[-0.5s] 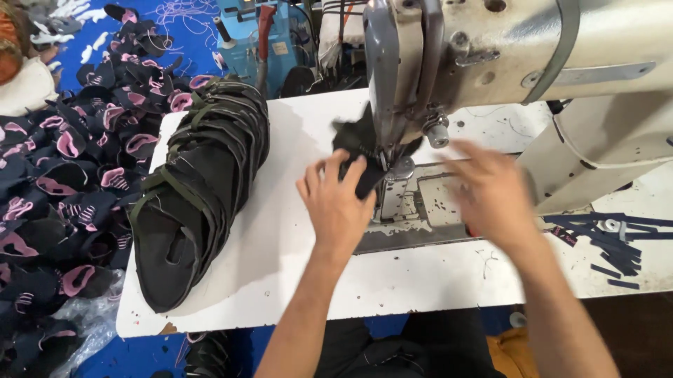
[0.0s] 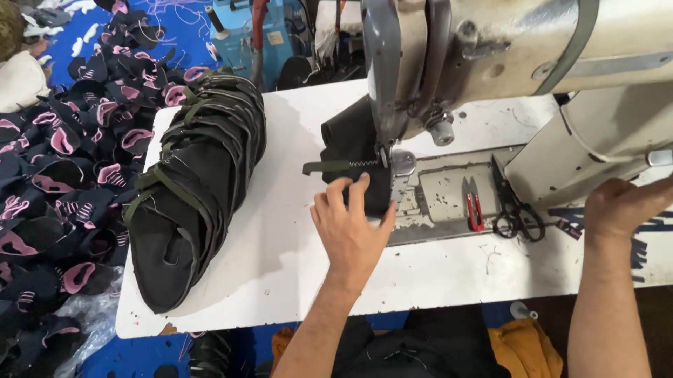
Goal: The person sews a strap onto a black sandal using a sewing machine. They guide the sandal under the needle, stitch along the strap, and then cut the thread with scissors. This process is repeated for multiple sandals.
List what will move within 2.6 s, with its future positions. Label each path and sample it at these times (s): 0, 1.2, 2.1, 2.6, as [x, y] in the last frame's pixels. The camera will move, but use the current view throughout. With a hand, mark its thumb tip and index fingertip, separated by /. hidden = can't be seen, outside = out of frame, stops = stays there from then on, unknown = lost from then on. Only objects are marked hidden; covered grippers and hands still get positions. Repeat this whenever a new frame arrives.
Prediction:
black sandal upper with green strap: [355, 158] [363, 170] [357, 170] [357, 164]
left hand: [390, 205]/[365, 177] [375, 178]/[371, 168] [355, 170]/[334, 154] [355, 162]/[329, 152]

